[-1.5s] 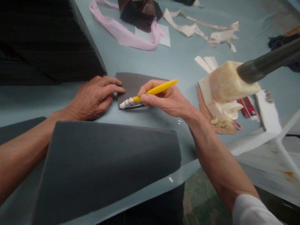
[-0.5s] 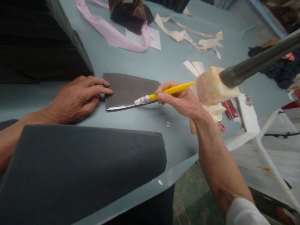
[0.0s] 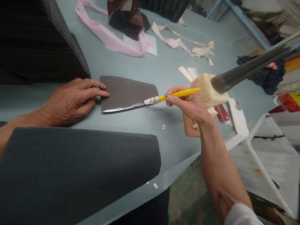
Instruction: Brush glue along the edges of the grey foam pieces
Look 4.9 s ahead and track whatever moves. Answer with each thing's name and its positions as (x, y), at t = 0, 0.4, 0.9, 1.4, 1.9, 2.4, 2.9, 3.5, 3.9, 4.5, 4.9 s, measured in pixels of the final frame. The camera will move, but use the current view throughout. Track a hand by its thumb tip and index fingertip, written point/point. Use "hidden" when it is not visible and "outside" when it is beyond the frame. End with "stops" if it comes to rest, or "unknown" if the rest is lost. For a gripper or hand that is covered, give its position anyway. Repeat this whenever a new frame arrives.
yellow-handled glue brush: (172, 96) (182, 94) (155, 101) (163, 100) (180, 97) (187, 96) (188, 95) (165, 100) (176, 98) (170, 100) (165, 85)
right hand: (166, 97)/(165, 99) (176, 94)/(175, 96) (147, 102)/(148, 102) (156, 101)/(156, 102) (174, 96)/(173, 97) (180, 95)/(179, 96) (180, 96)/(179, 97) (161, 99)/(161, 101) (169, 98)/(168, 100) (164, 99)/(165, 102) (157, 83)/(158, 87)

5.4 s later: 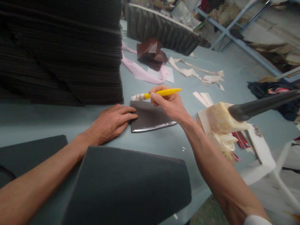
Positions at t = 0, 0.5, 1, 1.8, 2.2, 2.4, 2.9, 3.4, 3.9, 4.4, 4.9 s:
yellow-handled glue brush: (156, 94) (151, 96) (163, 97) (152, 95) (166, 99) (171, 99) (181, 103) (191, 106) (198, 110) (192, 99) (174, 102)
right hand: (149, 93)/(150, 96) (144, 94)/(145, 97) (156, 96)/(157, 99) (146, 94)/(147, 97) (160, 97)/(159, 100) (165, 98)/(164, 100) (175, 102)/(174, 104) (185, 104)/(184, 107) (191, 108)/(190, 110) (186, 98)/(183, 99) (168, 100)/(167, 103)

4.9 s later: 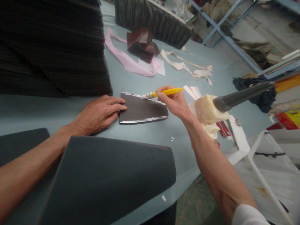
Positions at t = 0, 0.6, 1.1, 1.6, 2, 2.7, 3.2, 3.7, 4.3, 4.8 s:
yellow-handled glue brush: (162, 93) (145, 87) (161, 89) (169, 92) (182, 102) (198, 130) (207, 138) (206, 140) (205, 128) (192, 121)
left hand: (118, 112)/(127, 111) (118, 112)/(126, 110) (118, 112)/(126, 110) (117, 112)/(125, 109) (118, 112)/(127, 108) (123, 112)/(125, 109) (125, 116)/(125, 109) (127, 110)/(127, 107) (118, 116)/(125, 112) (123, 113)/(125, 113)
right hand: (155, 91)/(156, 95) (139, 85)/(140, 89) (154, 87)/(154, 90) (163, 90)/(162, 93) (175, 98)/(173, 101) (194, 128)/(189, 127) (204, 136)/(197, 134) (204, 138)/(198, 135) (202, 124)/(195, 122) (187, 117)/(181, 114)

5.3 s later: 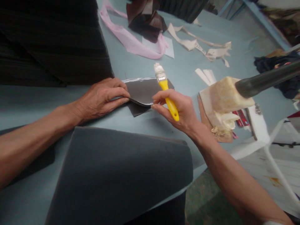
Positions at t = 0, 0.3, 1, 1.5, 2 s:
yellow-handled glue brush: (166, 92) (157, 89) (158, 88) (168, 77) (220, 98)
tapered grey foam piece: (147, 91) (146, 91) (145, 90) (147, 88) (164, 69)
left hand: (128, 100)/(131, 101) (128, 101)/(131, 102) (127, 107)/(130, 102) (130, 99)/(130, 99) (138, 72)/(126, 83)
right hand: (152, 106)/(153, 101) (142, 108)/(145, 97) (142, 105)/(147, 94) (148, 89)/(154, 82) (198, 106)/(200, 99)

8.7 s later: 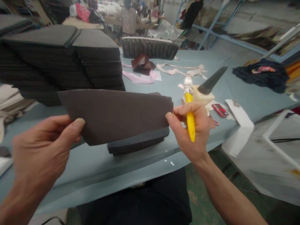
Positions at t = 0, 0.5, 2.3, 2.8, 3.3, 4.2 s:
yellow-handled glue brush: (190, 108) (181, 114) (173, 116) (175, 118) (174, 120) (173, 121)
tapered grey foam piece: (120, 116) (135, 120) (137, 122) (139, 125) stops
left hand: (85, 117)/(82, 116) (109, 119)/(105, 119) (113, 120)/(110, 116) (115, 126)/(115, 124) (116, 126)/(112, 124) (116, 128)/(114, 126)
right hand: (167, 115)/(180, 117) (164, 116)/(173, 116) (163, 118)/(170, 119) (161, 120)/(169, 121) (161, 122)/(168, 122) (160, 124)/(168, 124)

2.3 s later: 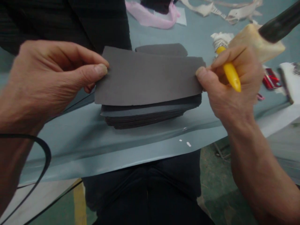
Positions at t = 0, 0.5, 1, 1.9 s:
yellow-handled glue brush: (227, 64) (230, 67) (226, 73) (221, 75)
tapered grey foam piece: (150, 77) (154, 83) (153, 85) (151, 88)
left hand: (107, 71)/(101, 65) (109, 80)/(109, 78) (111, 80)/(106, 80) (112, 86)/(110, 84)
right hand: (197, 72)/(215, 72) (193, 76)/(210, 79) (193, 79)/(206, 80) (191, 83)/(205, 84)

